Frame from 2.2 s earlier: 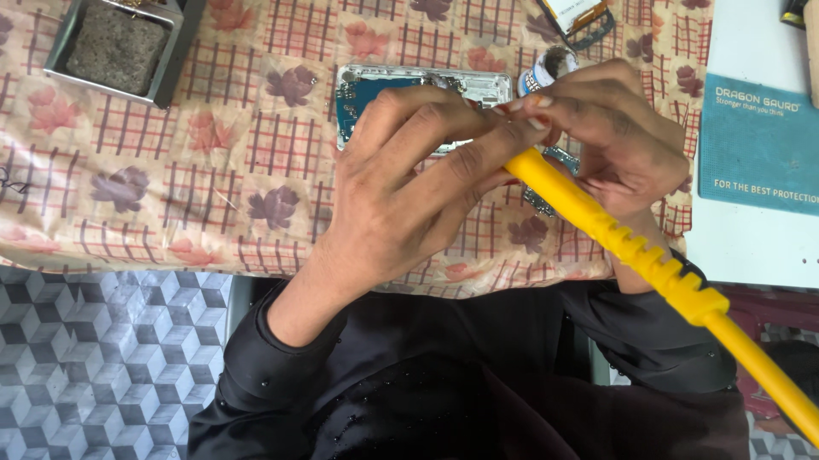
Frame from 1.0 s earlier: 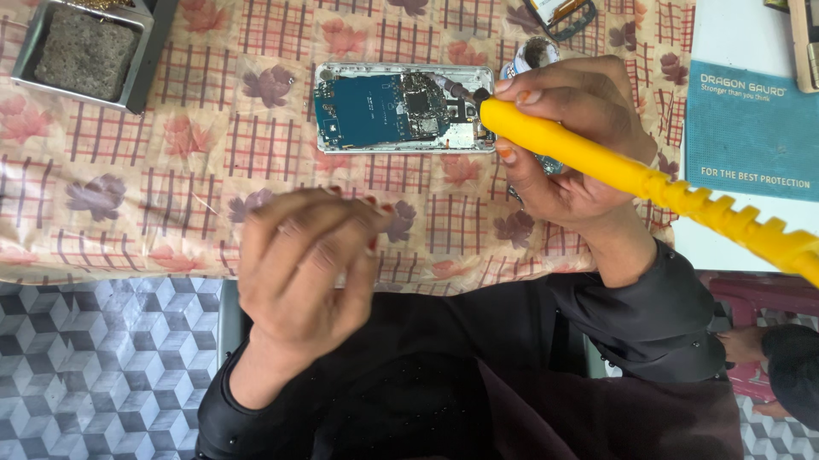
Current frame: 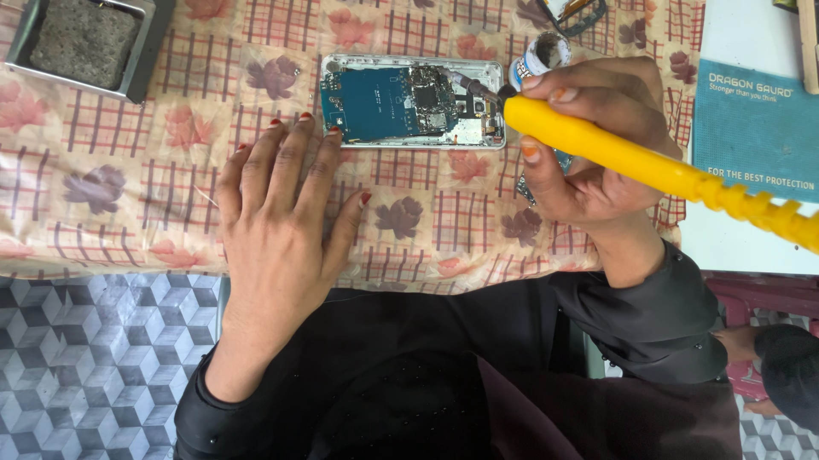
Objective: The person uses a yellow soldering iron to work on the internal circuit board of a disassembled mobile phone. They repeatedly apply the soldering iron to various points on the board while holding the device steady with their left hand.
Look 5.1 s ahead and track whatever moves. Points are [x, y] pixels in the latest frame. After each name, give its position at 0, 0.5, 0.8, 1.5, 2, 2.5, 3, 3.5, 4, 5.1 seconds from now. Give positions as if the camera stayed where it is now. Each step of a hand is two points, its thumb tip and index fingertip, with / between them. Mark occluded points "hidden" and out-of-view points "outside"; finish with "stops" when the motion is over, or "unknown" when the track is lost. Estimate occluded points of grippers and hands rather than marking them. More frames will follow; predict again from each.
yellow soldering iron: [612, 153] [609, 158] [609, 160] [611, 164] [609, 168] [615, 169] [614, 171] [616, 167] [614, 170] [624, 166]
left hand: [354, 195]/[328, 134] [358, 193]/[330, 128] [356, 192]/[328, 123] [489, 344]/[520, 304] [380, 256]/[421, 211] [393, 258]/[423, 212] [396, 257]/[424, 211] unknown
right hand: [522, 130]/[562, 99] [522, 132]/[557, 104] [522, 130]/[557, 102] [525, 131]/[561, 105] [521, 131]/[561, 106] [529, 137]/[574, 110] [526, 135]/[564, 109] [527, 132]/[568, 106] [524, 130]/[564, 107] [533, 129]/[582, 105]

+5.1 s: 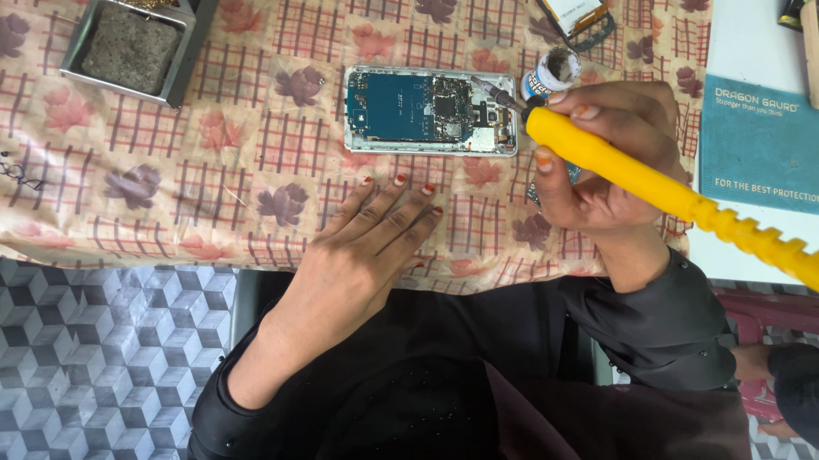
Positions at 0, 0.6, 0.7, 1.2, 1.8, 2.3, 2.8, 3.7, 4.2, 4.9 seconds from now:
right hand: [538, 136]/[582, 114] [537, 136]/[578, 113] [531, 141]/[570, 119] [543, 129]/[580, 106] [540, 135]/[576, 110] [536, 140]/[574, 116] [533, 153]/[565, 129] [540, 147]/[580, 120] [533, 152]/[568, 130] [536, 149]/[569, 127]

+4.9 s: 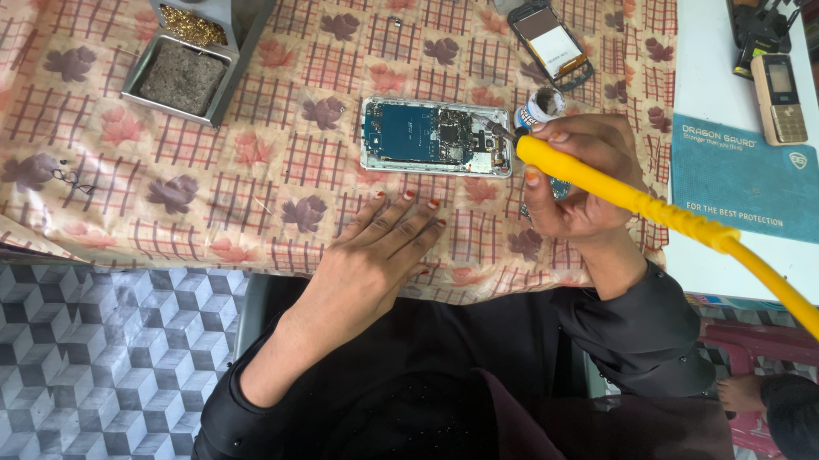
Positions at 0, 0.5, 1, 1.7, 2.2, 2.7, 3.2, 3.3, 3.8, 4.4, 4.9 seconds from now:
yellow soldering iron: [600, 184] [608, 182] [602, 190] [611, 194] [612, 191] [618, 189] [637, 164] [633, 164] [628, 163] stops
right hand: [531, 158]/[558, 138] [532, 158]/[564, 136] [534, 164]/[563, 143] [537, 170]/[569, 150] [538, 168]/[573, 148] [540, 168]/[576, 144] [560, 162]/[599, 129] [557, 161]/[593, 130] [554, 157]/[589, 130] stops

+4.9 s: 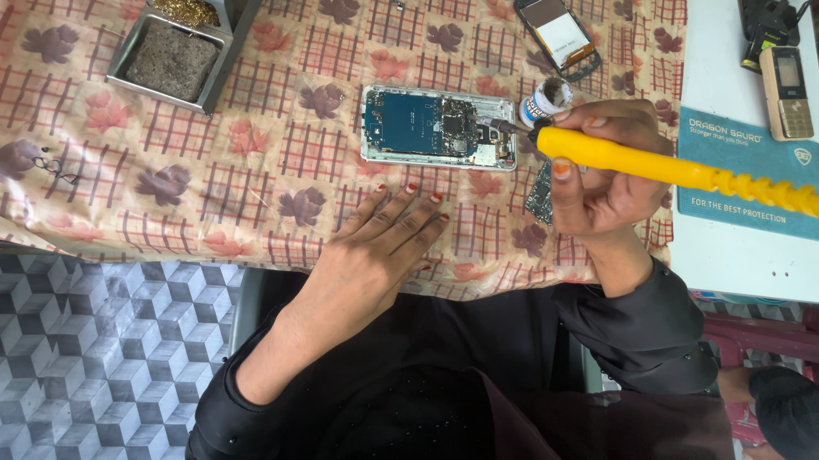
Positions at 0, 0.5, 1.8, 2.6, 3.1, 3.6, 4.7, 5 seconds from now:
yellow soldering iron: [635, 161] [643, 162] [651, 140] [644, 141] [624, 150] [618, 151] [608, 163] [606, 160]
right hand: [558, 156]/[595, 126] [568, 156]/[611, 127] [581, 141]/[621, 104] [568, 138]/[607, 104] [546, 143]/[582, 116] [542, 142]/[569, 116] [534, 144]/[560, 121] [536, 142]/[559, 119]

